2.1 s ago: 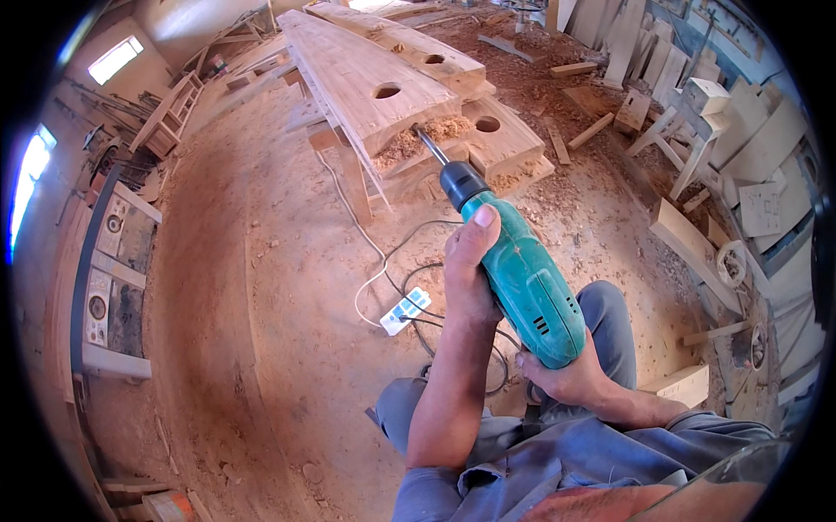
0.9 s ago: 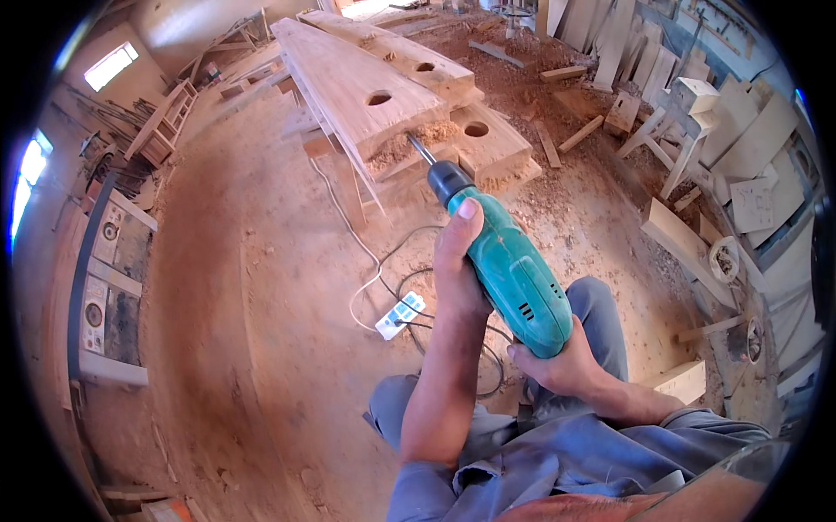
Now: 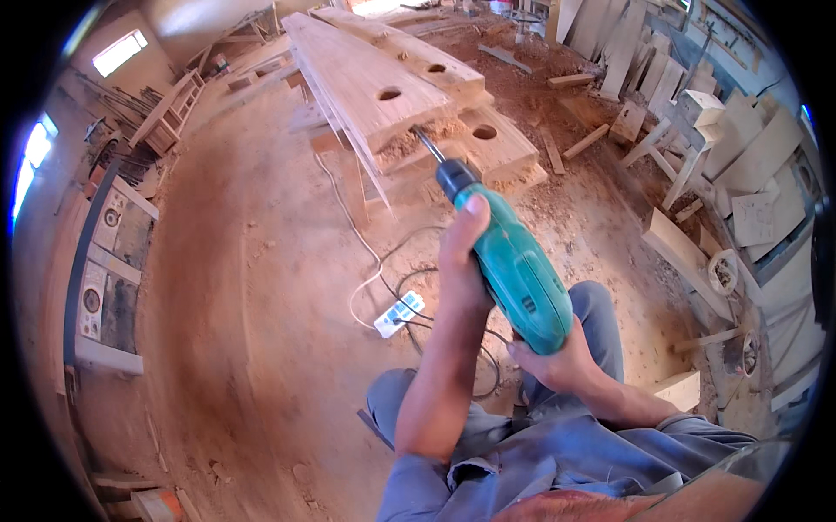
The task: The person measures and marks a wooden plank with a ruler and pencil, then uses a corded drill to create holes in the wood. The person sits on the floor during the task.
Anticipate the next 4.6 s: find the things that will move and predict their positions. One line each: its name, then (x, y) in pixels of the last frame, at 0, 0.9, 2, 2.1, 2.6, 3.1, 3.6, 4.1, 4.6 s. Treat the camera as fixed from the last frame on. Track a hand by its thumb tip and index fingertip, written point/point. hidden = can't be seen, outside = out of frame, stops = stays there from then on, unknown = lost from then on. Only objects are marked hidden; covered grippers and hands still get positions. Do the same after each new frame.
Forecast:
teal corded drill: (511, 261) (505, 251) (488, 237) (485, 227) (471, 216) (464, 217) (537, 290) (623, 235) (641, 233)
left hand: (471, 204)/(506, 214) (459, 186)/(492, 193) (441, 168)/(483, 182) (436, 156)/(483, 172) (429, 149)/(467, 165) (428, 148)/(466, 167) (523, 232)/(534, 247) (387, 84)/(364, 75) (349, 90)/(337, 99)
right hand: (515, 346)/(520, 339) (509, 331)/(513, 325) (499, 314)/(501, 300) (500, 309)/(508, 302) (486, 291)/(488, 276) (474, 298)/(474, 278) (520, 364)/(522, 343) (620, 299)/(600, 263) (649, 293)/(622, 257)

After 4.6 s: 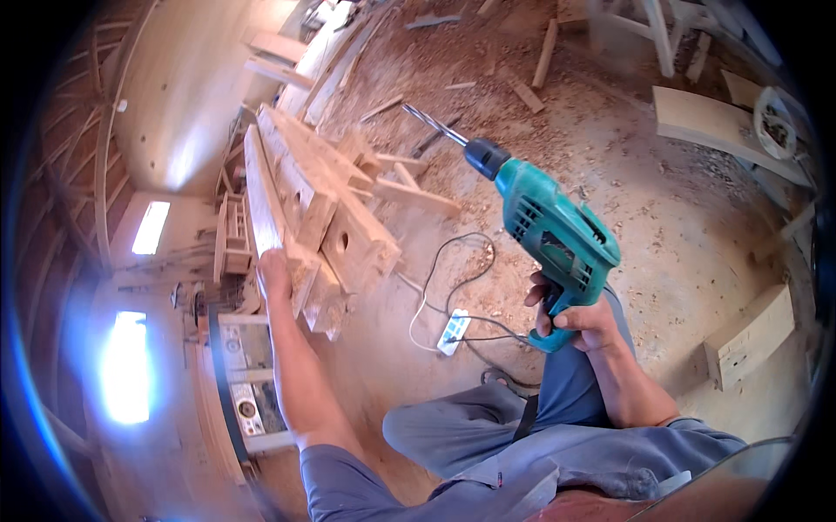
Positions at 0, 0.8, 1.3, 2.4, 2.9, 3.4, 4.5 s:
teal corded drill: (551, 228) (533, 283) (446, 381) (419, 391) (398, 384) (380, 379) (374, 371)
left hand: (273, 250)/(277, 252) (327, 348)/(302, 335) (389, 404)/(425, 368) (366, 389)/(402, 366) (342, 378)/(383, 356) (327, 366)/(358, 351) (320, 356)/(350, 345)
right hand: (563, 326)/(538, 272) (548, 369)/(531, 314) (493, 424)/(485, 394) (461, 436)/(458, 424) (442, 428)/(438, 417) (419, 423)/(421, 416) (414, 416)/(411, 411)

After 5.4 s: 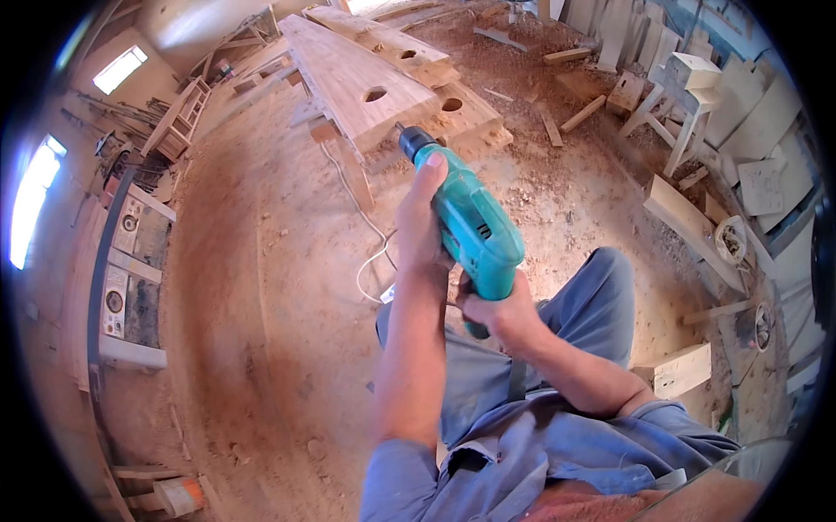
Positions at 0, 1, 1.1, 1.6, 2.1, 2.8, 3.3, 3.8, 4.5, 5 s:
teal corded drill: (469, 215) (480, 220) (490, 240) (465, 213) (490, 252) (486, 247) (473, 233) (472, 227) (468, 216) (490, 255)
left hand: (433, 158)/(455, 166) (443, 162)/(468, 170) (451, 183)/(475, 187) (433, 162)/(458, 169) (453, 188)/(476, 195) (453, 189)/(472, 192) (438, 172)/(458, 180) (441, 171)/(460, 181) (441, 160)/(461, 173) (448, 193)/(470, 200)
right hand: (464, 298)/(465, 288) (475, 307)/(477, 292) (481, 325)/(486, 316) (463, 303)/(466, 292) (477, 332)/(480, 323) (472, 331)/(475, 318) (462, 320)/(466, 305) (461, 316)/(464, 303) (455, 304)/(459, 291) (472, 333)/(475, 324)

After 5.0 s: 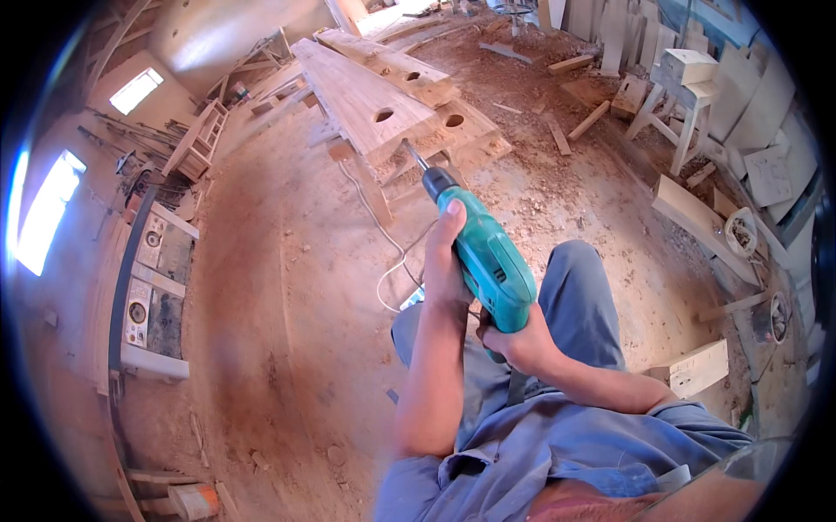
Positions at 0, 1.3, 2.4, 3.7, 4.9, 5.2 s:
teal corded drill: (489, 252) (468, 226) (457, 231) (586, 220) (586, 239) (559, 266)
left hand: (446, 197)/(467, 203) (438, 181)/(460, 186) (432, 174)/(452, 185) (396, 140)/(382, 124) (370, 232)/(355, 225) (443, 261)/(445, 263)
right hand: (476, 326)/(479, 317) (476, 304)/(479, 293) (459, 309)/(458, 302) (568, 288)/(567, 246) (575, 296)/(571, 268) (557, 303)/(548, 293)

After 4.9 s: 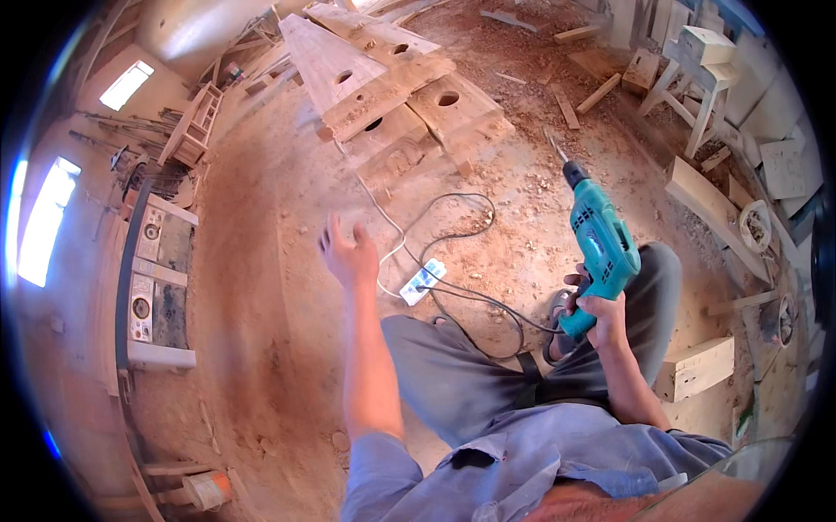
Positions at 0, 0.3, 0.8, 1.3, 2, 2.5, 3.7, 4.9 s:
teal corded drill: (601, 239) (570, 261) (534, 271) (527, 269) (547, 248) (542, 257) (531, 258) (531, 258)
metal try square ruler: hidden hidden hidden hidden (386, 348) (386, 348) (417, 399) (344, 308)
left hand: (362, 224)/(346, 216) (444, 250)/(446, 252) (519, 256)/(530, 261) (492, 265)/(498, 267) (333, 231)/(335, 237) (302, 258)/(308, 258) (440, 411)/(425, 412) (356, 341)/(358, 341)
right hand: (585, 302)/(583, 268) (565, 302)/(556, 288) (538, 310)/(527, 305) (531, 303)/(524, 302) (548, 269)/(542, 266) (539, 273)/(533, 279) (423, 256)/(397, 243) unknown

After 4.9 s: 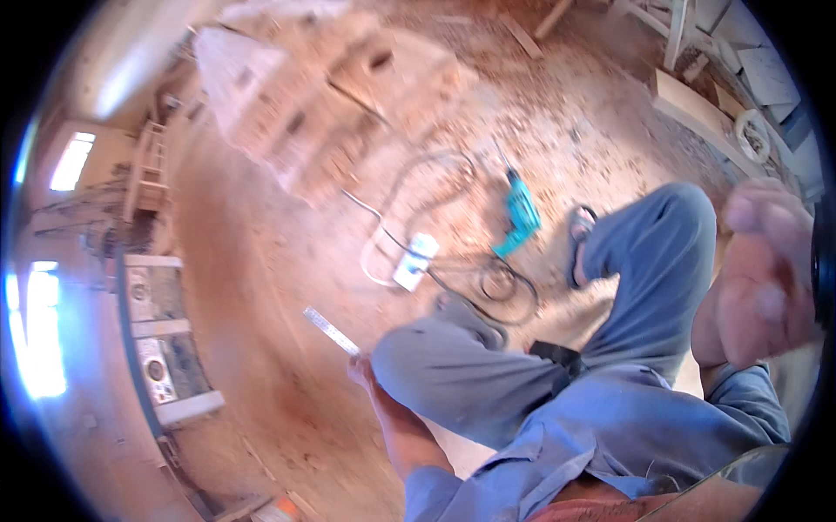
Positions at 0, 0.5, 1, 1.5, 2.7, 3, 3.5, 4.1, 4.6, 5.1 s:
metal try square ruler: (334, 334) (311, 269) (348, 280) (383, 309) (400, 332) (396, 334) (386, 331) (383, 199) (319, 261) (245, 221)
red pencil: (522, 357) (522, 357) (522, 357) (522, 357) (522, 357) (528, 362) (486, 340) (453, 267) (523, 240) (452, 33)
left hand: (360, 358)/(362, 357) (303, 316)/(299, 318) (310, 323)/(305, 319) (340, 349)/(335, 356) (377, 381)/(373, 376) (375, 390)/(371, 385) (371, 385)/(367, 377) (394, 257)/(399, 257) (348, 302)/(366, 304) (279, 263)/(305, 274)

